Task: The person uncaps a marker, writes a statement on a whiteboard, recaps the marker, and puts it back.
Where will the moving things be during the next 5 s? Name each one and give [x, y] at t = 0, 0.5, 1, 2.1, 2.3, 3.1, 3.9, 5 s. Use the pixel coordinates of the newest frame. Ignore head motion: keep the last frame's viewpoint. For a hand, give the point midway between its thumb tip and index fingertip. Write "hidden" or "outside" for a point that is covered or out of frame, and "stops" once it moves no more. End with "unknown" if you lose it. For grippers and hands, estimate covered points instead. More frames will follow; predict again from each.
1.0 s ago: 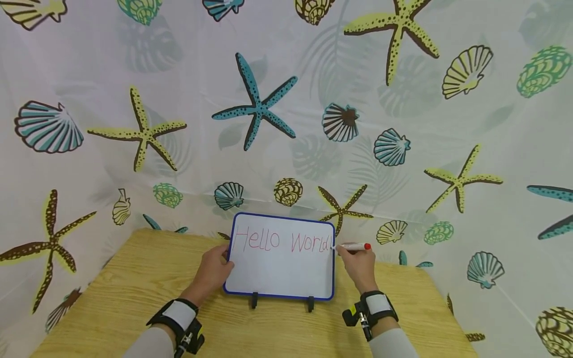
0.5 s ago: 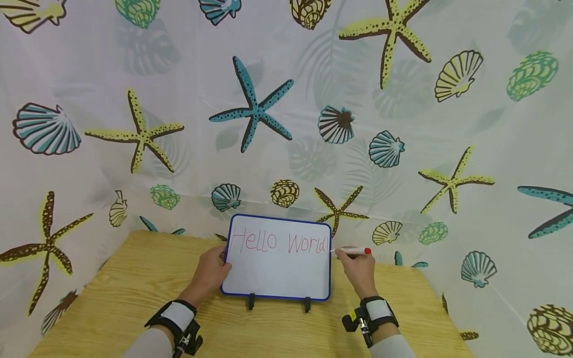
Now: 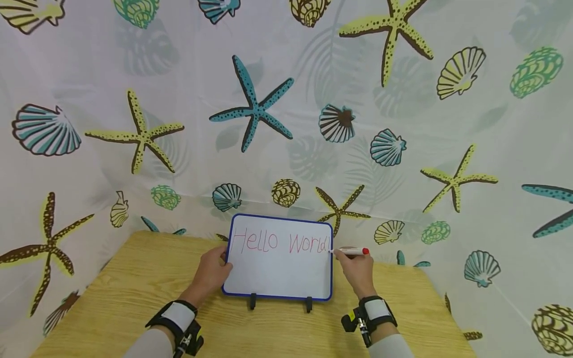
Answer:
white marker with red end: [350, 252] [356, 252] [364, 259] [362, 272] [344, 279] [324, 285] [318, 290] hidden
red marker cap: hidden hidden [195, 299] [230, 283] [258, 285] [284, 288] [285, 291] hidden
left hand: [236, 252] [230, 253] [204, 284] [239, 279] [266, 281] [291, 284] [293, 286] unknown
right hand: [336, 247] [340, 247] [348, 251] [343, 262] [326, 270] [305, 278] [300, 276] unknown

